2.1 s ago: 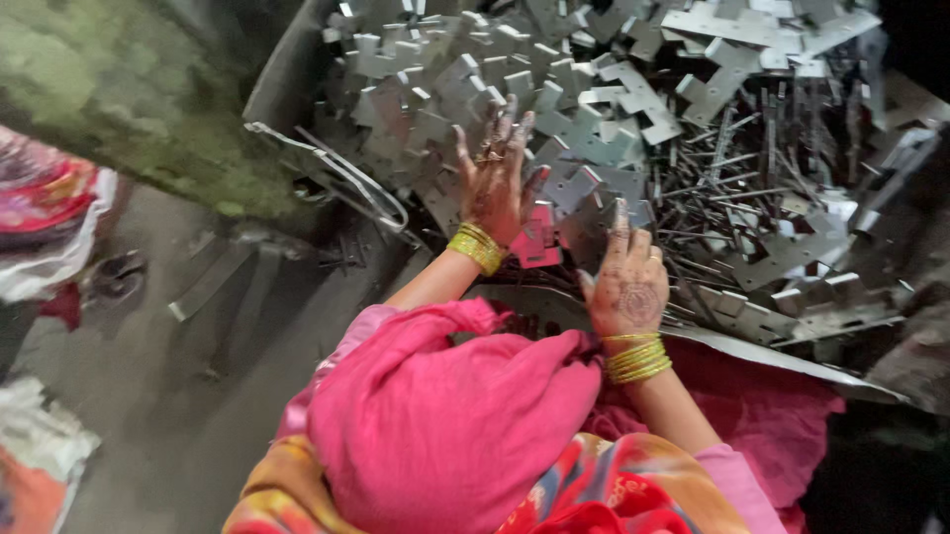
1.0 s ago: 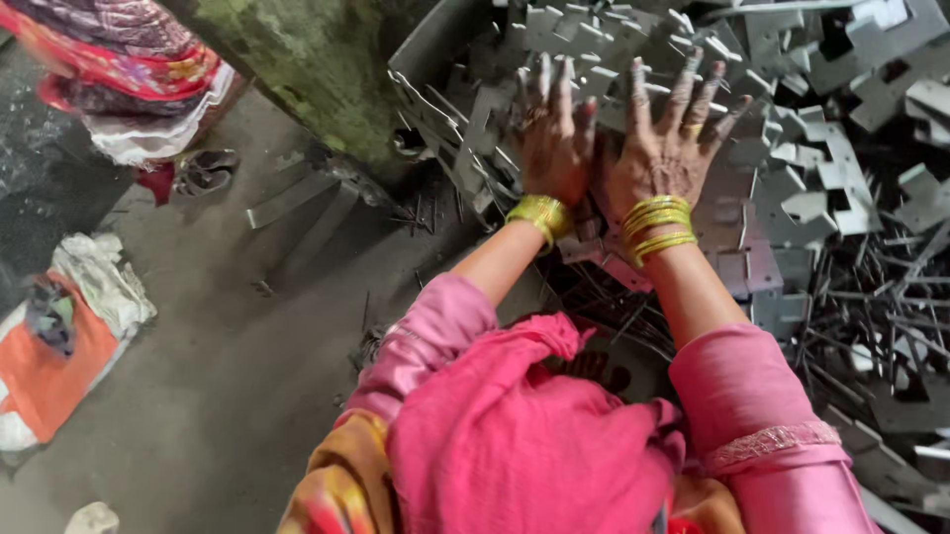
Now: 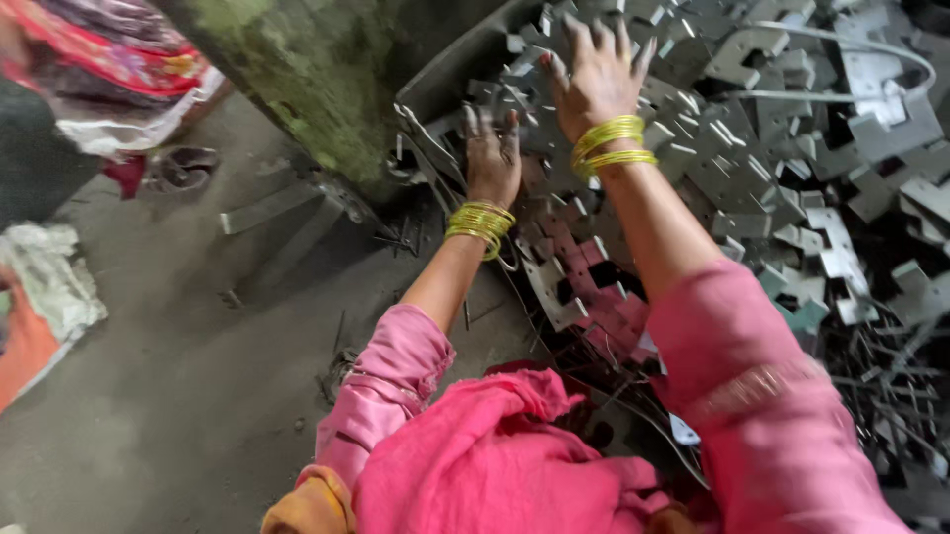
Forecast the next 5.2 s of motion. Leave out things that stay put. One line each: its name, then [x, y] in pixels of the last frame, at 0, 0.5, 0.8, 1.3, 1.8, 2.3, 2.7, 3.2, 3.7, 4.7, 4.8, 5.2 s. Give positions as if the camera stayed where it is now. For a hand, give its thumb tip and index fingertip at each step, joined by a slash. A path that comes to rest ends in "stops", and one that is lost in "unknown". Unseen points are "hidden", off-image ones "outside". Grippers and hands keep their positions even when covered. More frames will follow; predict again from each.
pile of metal hinge plates: [638, 126] [616, 129] [616, 142] [691, 165] stops
notched steel hinge plate: hidden hidden hidden hidden [870, 459] outside outside outside outside outside outside outside
left hand: [518, 114]/[479, 93] [513, 84]/[512, 116] [514, 123]/[481, 118] [644, 279]/[675, 239] [869, 444]/[864, 426] [791, 412]/[784, 397] [932, 479]/[931, 465] outside outside outside outside [944, 371]/[938, 357]
right hand: [546, 53]/[572, 9] [883, 483]/[893, 467] [829, 475]/[838, 465] [690, 404]/[753, 391] [874, 499]/[865, 452] outside/[934, 448] outside outside outside outside outside outside

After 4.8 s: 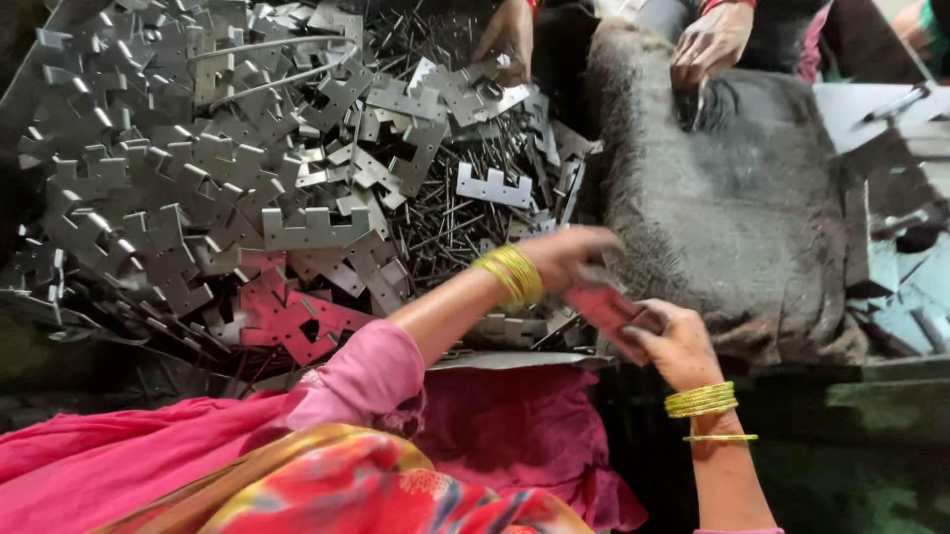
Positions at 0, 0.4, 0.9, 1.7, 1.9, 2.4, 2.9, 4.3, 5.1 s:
notched steel hinge plate: [606, 311] [721, 243] [712, 221] [712, 221] [712, 221] [712, 221] hidden hidden hidden
notched steel hinge plate: hidden hidden hidden [377, 254] [375, 255] [560, 287] [551, 315] [563, 353] [680, 219]
left hand: [605, 276]/[617, 247] [493, 182]/[489, 177] [440, 232]/[426, 228] [418, 306]/[406, 307] [393, 313]/[381, 305] [399, 154]/[392, 145] [486, 260]/[483, 249] [542, 337]/[553, 323] [408, 220]/[397, 218]
right hand: [627, 333]/[631, 315] [711, 261]/[769, 246] [621, 247]/[666, 204] [522, 207]/[534, 192] [523, 197]/[523, 197] [568, 260]/[561, 258] [561, 293]/[552, 284] [592, 364]/[587, 334] [531, 272]/[503, 275]

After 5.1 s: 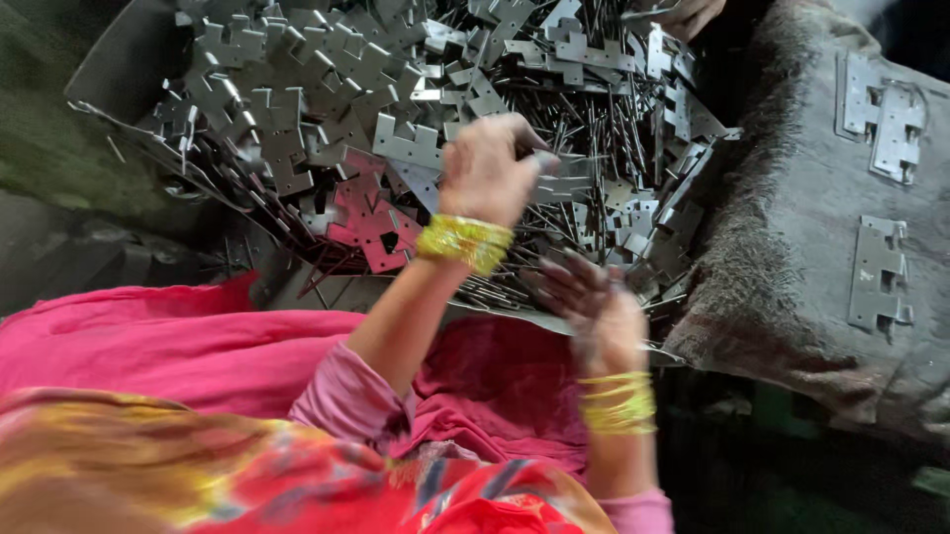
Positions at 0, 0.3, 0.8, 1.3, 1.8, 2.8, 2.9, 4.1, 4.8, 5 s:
notched steel hinge plate: [552, 178] [655, 222] [742, 233] [668, 422] [638, 314] [633, 286] [764, 244] [848, 267] stops
notched steel hinge plate: [413, 144] [413, 144] [413, 144] [413, 144] [413, 144] [413, 144] [416, 139] [652, 236] [719, 270] [678, 347]
left hand: [538, 178]/[526, 171] [553, 232]/[536, 233] [590, 238]/[588, 240] [656, 244]/[656, 235] [559, 236]/[556, 223] [572, 218]/[571, 217] [488, 145]/[487, 151] [597, 259]/[601, 235] [641, 215]/[634, 210] [645, 216]/[639, 215]
right hand: [636, 270]/[602, 262] [638, 217]/[634, 207] [718, 250]/[731, 253] [681, 407]/[673, 384] [640, 293]/[636, 275] [662, 292]/[665, 272] [763, 264]/[780, 260] [668, 234]/[660, 218] [720, 256]/[709, 251] [694, 328]/[688, 317]

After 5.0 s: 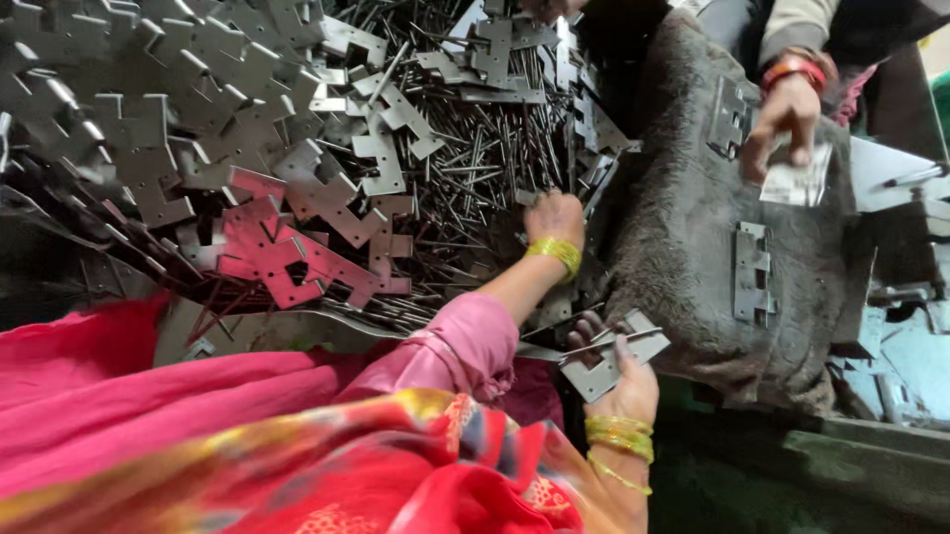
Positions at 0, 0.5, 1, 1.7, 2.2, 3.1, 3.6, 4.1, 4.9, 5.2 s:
notched steel hinge plate: [615, 357] [549, 318] [547, 294] [731, 258] [724, 249] [724, 249] [724, 249] hidden hidden hidden
notched steel hinge plate: hidden hidden hidden [348, 184] [551, 285] [772, 335] [530, 314] [532, 277] [717, 210] [732, 258]
notched steel hinge plate: hidden hidden hidden hidden [327, 191] [327, 191] [327, 191] [327, 191] [326, 187] [587, 243]
left hand: [576, 215]/[570, 214] [563, 254]/[561, 241] [538, 287]/[528, 280] [397, 186]/[390, 169] [518, 292]/[519, 262] [550, 246]/[553, 240] [495, 197]/[495, 188] [526, 282]/[513, 269] [375, 196]/[376, 195] [534, 235]/[526, 190]
right hand: [627, 331]/[622, 319] [585, 282]/[558, 264] [568, 260]/[566, 252] [708, 269]/[739, 267] [570, 251]/[551, 231] [777, 303]/[777, 295] [531, 274]/[527, 260] [551, 253]/[550, 234] [714, 223]/[758, 225] [598, 256]/[559, 233]

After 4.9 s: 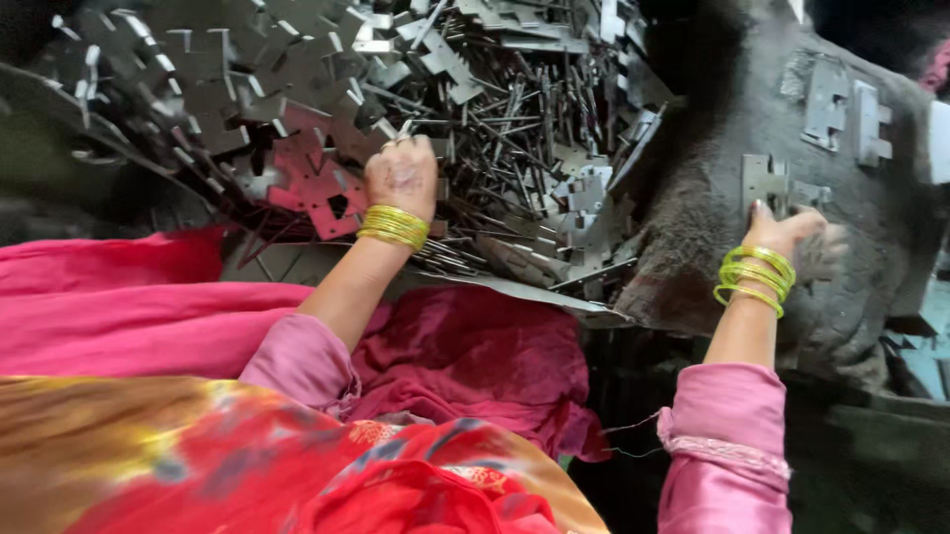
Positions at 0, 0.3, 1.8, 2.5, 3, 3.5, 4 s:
notched steel hinge plate: [767, 193] [783, 227] [783, 227] [783, 227] hidden hidden hidden
notched steel hinge plate: [378, 141] [633, 202] [614, 297] [602, 284] [574, 278] [579, 254] [700, 222]
notched steel hinge plate: hidden [442, 192] [442, 192] [442, 192] [442, 192] [442, 192] [410, 160]
left hand: [421, 158]/[423, 157] [577, 199]/[574, 153] [544, 239]/[540, 239] [528, 238]/[523, 239] [540, 228]/[541, 220] [556, 252]/[560, 240] [421, 143]/[423, 142]
right hand: [761, 211]/[810, 214] [640, 224]/[601, 203] [628, 279]/[618, 262] [620, 268]/[608, 252] [627, 255]/[593, 239] [607, 243]/[642, 216] [692, 237]/[715, 234]

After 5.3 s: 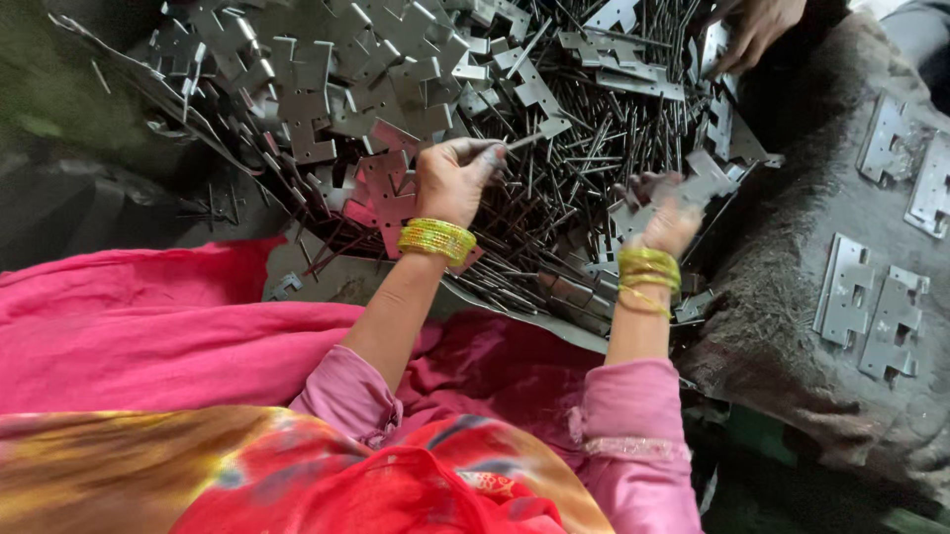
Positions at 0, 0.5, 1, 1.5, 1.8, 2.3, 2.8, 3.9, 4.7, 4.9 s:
notched steel hinge plate: [686, 193] [621, 158] [676, 317] [655, 316] [674, 313] [671, 291] [642, 245] hidden hidden hidden
notched steel hinge plate: hidden hidden hidden hidden hidden hidden hidden [672, 224] [716, 184] outside
left hand: [500, 153]/[498, 147] [590, 155]/[595, 140] [647, 194]/[628, 202] [648, 207]/[652, 188] [663, 166]/[660, 172] [694, 259]/[701, 257] [605, 243]/[605, 236] [641, 246]/[636, 207] [618, 209]/[617, 202] [641, 197]/[641, 195]
right hand: [667, 175]/[677, 165] [623, 171]/[628, 167] [675, 305]/[677, 287] [652, 295]/[648, 274] [667, 294]/[667, 272] [725, 271]/[680, 235] [658, 242]/[697, 221] [758, 241]/[764, 232] [722, 199]/[731, 200] [882, 252]/[915, 257]

